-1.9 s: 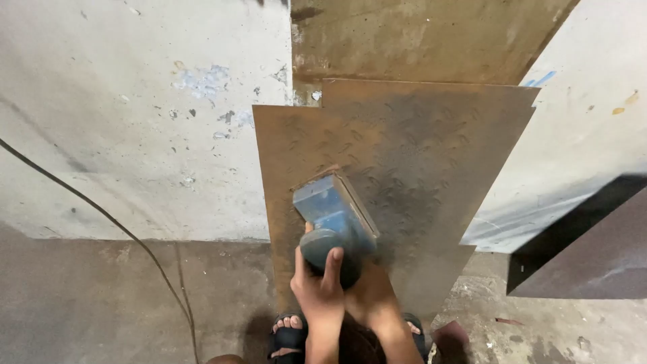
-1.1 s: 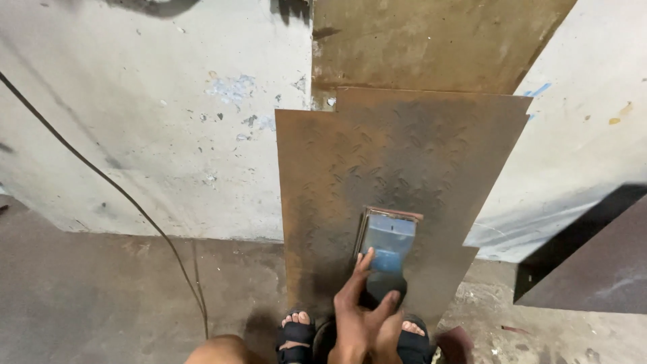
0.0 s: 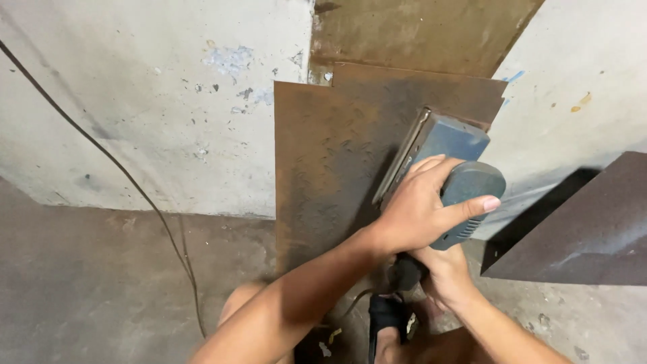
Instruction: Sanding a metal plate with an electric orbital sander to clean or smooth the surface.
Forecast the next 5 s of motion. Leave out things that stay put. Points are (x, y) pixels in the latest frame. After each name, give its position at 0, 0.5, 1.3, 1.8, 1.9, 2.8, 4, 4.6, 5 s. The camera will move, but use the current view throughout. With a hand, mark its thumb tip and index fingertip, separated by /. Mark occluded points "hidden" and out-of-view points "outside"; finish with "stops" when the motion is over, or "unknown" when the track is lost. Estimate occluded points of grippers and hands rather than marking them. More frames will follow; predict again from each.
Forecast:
blue electric orbital sander: (450, 180) (375, 156) (353, 161) (337, 154) (335, 156) (332, 159) (327, 165) (339, 161) (348, 161)
left hand: (490, 205)/(477, 170) (399, 162)/(387, 156) (376, 166)/(362, 165) (358, 157)/(347, 159) (354, 159)/(342, 162) (339, 160)/(331, 161) (329, 164)/(332, 168) (340, 161)/(341, 165) (362, 163)/(363, 167)
right hand: (410, 251)/(410, 242) (341, 234)/(348, 229) (324, 219)/(328, 205) (319, 224)/(337, 232) (323, 229)/(338, 236) (334, 230)/(343, 233) (332, 229)/(341, 226) (345, 225)/(353, 222) (346, 225)/(352, 224)

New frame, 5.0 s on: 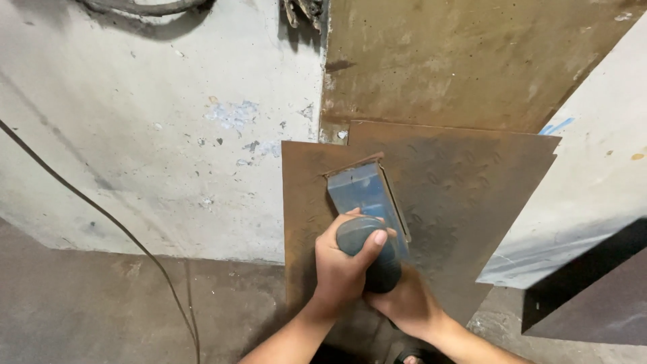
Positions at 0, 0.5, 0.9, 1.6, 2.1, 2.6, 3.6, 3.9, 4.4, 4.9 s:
blue electric orbital sander: (366, 218) (378, 225) (379, 220) (398, 226) (401, 228) (403, 222) (422, 227) (411, 234) (404, 233) (415, 230)
left hand: (384, 231)/(384, 231) (398, 237)/(396, 240) (401, 235)/(396, 234) (424, 243)/(415, 238) (428, 246)/(419, 239) (431, 241)/(420, 229) (453, 246)/(441, 235) (442, 252)/(426, 247) (430, 249)/(420, 247) (445, 250)/(429, 250)
right hand: (365, 290)/(371, 288) (376, 303)/(383, 304) (371, 297)/(370, 283) (385, 304)/(387, 303) (389, 306)/(395, 313) (389, 297)/(390, 282) (410, 305)/(412, 306) (406, 315)/(412, 325) (396, 310)/(401, 320) (405, 311)/(411, 319)

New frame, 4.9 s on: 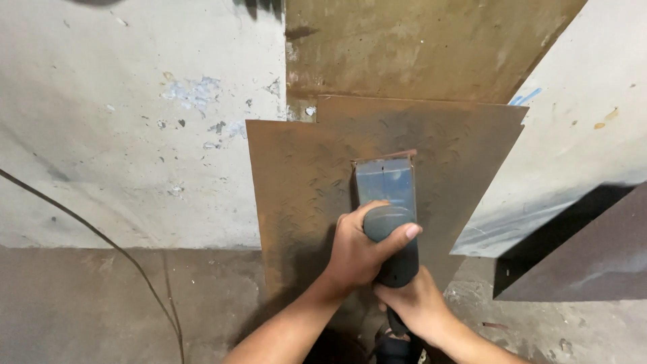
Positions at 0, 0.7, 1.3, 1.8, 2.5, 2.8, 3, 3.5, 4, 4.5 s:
blue electric orbital sander: (387, 210) (397, 200) (395, 205) (393, 197) (389, 190) (395, 197) (402, 194) (397, 197) (384, 185) (351, 197)
left hand: (415, 229)/(400, 230) (423, 220)/(411, 209) (423, 225)/(413, 217) (421, 215)/(413, 207) (417, 210)/(407, 198) (421, 216)/(413, 208) (428, 214)/(415, 203) (427, 215)/(415, 208) (412, 205)/(398, 194) (372, 208)/(372, 211)
right hand: (381, 290)/(386, 298) (391, 277)/(388, 261) (392, 287)/(394, 288) (387, 276)/(388, 267) (384, 267)/(381, 255) (383, 274)/(386, 271) (387, 273)/(389, 268) (388, 273)/(384, 263) (380, 262)/(385, 261) (350, 276)/(351, 268)

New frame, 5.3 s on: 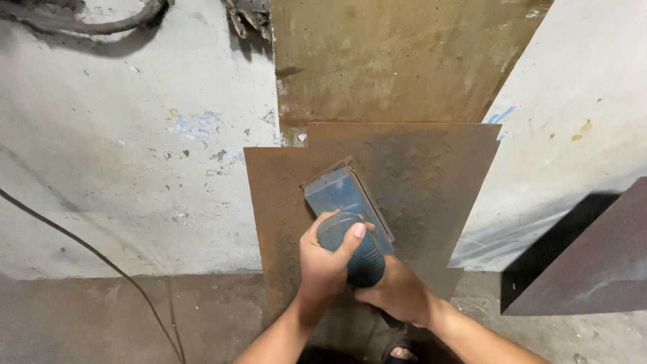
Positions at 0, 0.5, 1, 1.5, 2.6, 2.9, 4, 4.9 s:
blue electric orbital sander: (347, 216) (337, 211) (338, 206) (340, 215) (352, 215) (363, 214) (352, 204) (347, 204)
left hand: (362, 225)/(359, 226) (345, 220)/(343, 218) (344, 215)/(341, 210) (336, 219)/(338, 224) (356, 217)/(355, 225) (374, 216)/(369, 223) (362, 208)/(352, 213) (355, 208)/(349, 213)
right hand: (358, 295)/(367, 285) (353, 286)/(361, 276) (339, 274)/(352, 260) (342, 278)/(357, 268) (358, 275)/(368, 273) (368, 274)/(378, 278) (350, 271)/(363, 261) (344, 270)/(359, 258)

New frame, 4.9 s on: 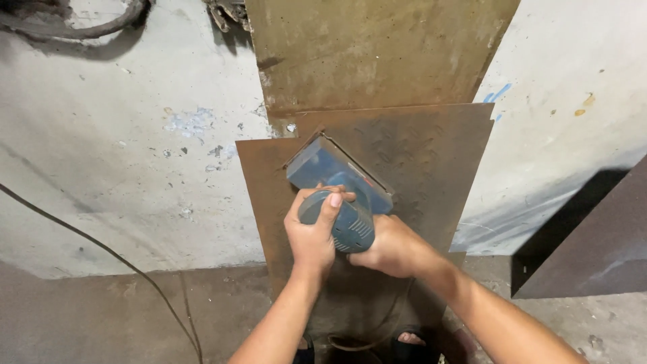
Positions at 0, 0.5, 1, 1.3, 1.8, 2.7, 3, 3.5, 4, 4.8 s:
blue electric orbital sander: (338, 189) (335, 195) (347, 201) (352, 209) (359, 212) (349, 208) (363, 195) (351, 206) (344, 200) (342, 204)
left hand: (342, 192)/(338, 197) (338, 199)/(335, 204) (352, 205)/(352, 214) (358, 217)/(362, 220) (370, 220)/(367, 228) (371, 218)/(364, 221) (387, 206)/(380, 203) (372, 217)/(367, 217) (368, 212)/(358, 209) (359, 212)/(351, 215)
right hand: (338, 255)/(354, 243) (339, 259)/(354, 250) (362, 265)/(367, 257) (369, 272)/(370, 261) (366, 273)/(375, 267) (358, 268)/(360, 258) (369, 266)/(369, 254) (350, 272)/(352, 254) (337, 268)/(347, 253) (331, 265)/(356, 260)

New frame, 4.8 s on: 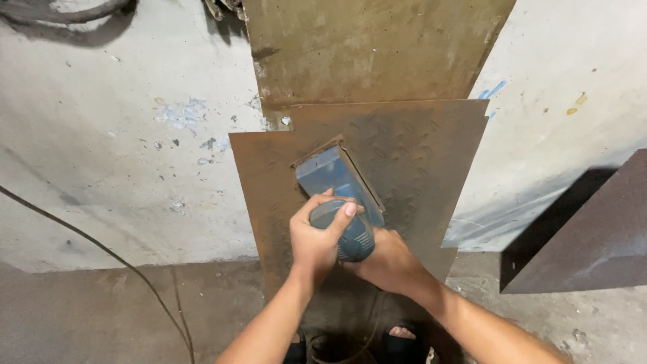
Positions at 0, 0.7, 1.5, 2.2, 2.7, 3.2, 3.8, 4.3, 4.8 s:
blue electric orbital sander: (340, 198) (323, 203) (318, 212) (345, 208) (347, 211) (353, 211) (356, 205) (353, 203) (350, 211)
left hand: (356, 207)/(349, 210) (324, 206)/(323, 213) (301, 207)/(316, 223) (341, 205)/(350, 223) (347, 209)/(358, 223) (358, 210)/(368, 224) (359, 202)/(370, 214) (361, 201)/(371, 214) (357, 211)/(367, 223)
right hand: (328, 259)/(353, 255) (323, 264)/(343, 263) (323, 272)/(343, 264) (369, 263)/(364, 255) (367, 267)/(367, 256) (379, 269)/(372, 258) (367, 266)/(375, 258) (362, 263)/(373, 258) (362, 272)/(371, 260)

